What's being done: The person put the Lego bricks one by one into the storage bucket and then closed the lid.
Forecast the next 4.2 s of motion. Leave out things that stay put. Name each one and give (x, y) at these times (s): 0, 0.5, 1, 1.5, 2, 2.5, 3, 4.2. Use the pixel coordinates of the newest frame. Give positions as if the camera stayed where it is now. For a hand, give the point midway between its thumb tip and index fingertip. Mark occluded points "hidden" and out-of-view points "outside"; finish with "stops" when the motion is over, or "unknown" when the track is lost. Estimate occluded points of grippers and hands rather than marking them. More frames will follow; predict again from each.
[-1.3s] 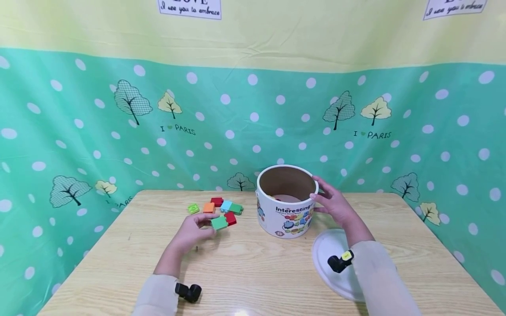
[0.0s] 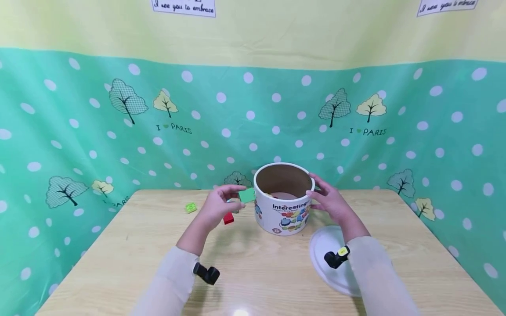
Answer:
green Lego brick: (247, 195) (259, 180) (268, 179) (276, 176) hidden hidden hidden hidden
left hand: (242, 198) (254, 181) (264, 178) (270, 175) (267, 176) (246, 183) (223, 200) (202, 222)

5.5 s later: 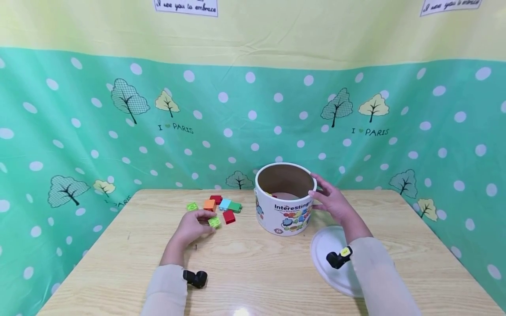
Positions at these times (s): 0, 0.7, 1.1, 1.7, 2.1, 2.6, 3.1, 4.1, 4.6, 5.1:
lime green Lego brick: (215, 223) (220, 220) (224, 221) (229, 221) (236, 220) (244, 209) (255, 195) (267, 176) (275, 175) (283, 196)
left hand: (212, 225) (218, 222) (222, 222) (227, 222) (235, 222) (243, 211) (254, 198) (267, 179) (275, 177) (272, 168)

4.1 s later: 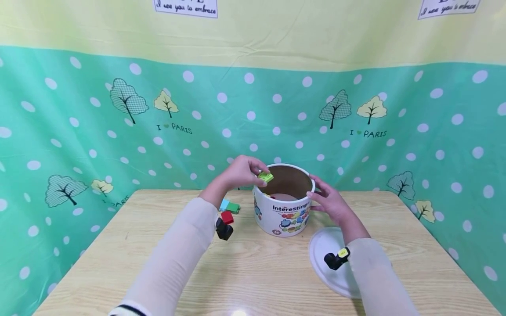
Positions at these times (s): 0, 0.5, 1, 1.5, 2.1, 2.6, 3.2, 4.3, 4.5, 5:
lime green Lego brick: (266, 176) (274, 176) (282, 196) stops
lime green Lego brick: (190, 208) (190, 208) (190, 208) (190, 208) (190, 208) (190, 208) (190, 207) (194, 215) (198, 217) (207, 219)
left hand: (265, 180) (273, 178) (270, 169) (242, 182) (214, 193) (194, 199) (190, 208) (192, 215) (195, 217) (203, 220)

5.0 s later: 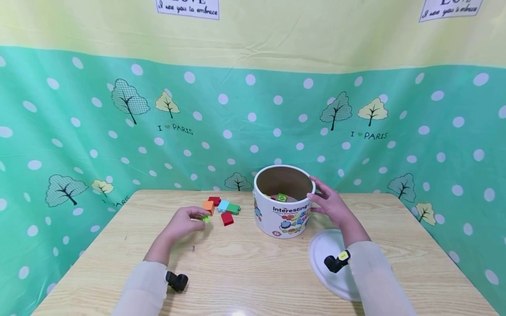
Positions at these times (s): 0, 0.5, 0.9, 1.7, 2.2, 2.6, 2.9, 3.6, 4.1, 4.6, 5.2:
lime green Lego brick: (207, 219) (218, 214) (231, 208) (249, 198) (259, 191) (265, 183) (268, 178) (276, 175) hidden hidden hidden
left hand: (203, 221) (216, 217) (228, 210) (247, 200) (259, 193) (265, 185) (268, 180) (277, 178) (271, 173) (262, 180) (243, 194)

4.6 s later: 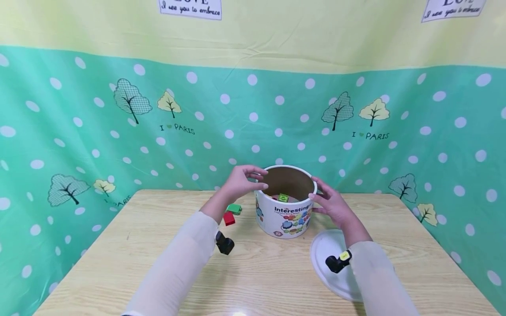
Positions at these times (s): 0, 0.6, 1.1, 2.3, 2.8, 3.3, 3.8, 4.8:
red Lego brick: (229, 219) (229, 219) (229, 219) (230, 218) (230, 219) (231, 221) (233, 219) (242, 207)
left hand: (264, 180) (245, 194) (229, 203) (224, 218) (226, 221) (227, 223) (230, 222) (237, 208)

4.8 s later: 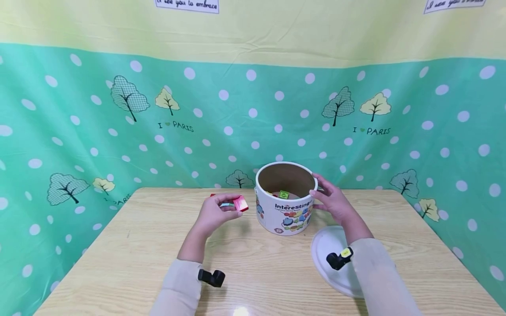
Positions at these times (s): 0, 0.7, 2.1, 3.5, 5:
red Lego brick: (241, 205) (260, 201) (277, 178) hidden hidden
left hand: (237, 206) (257, 201) (275, 180) (234, 185) (203, 203)

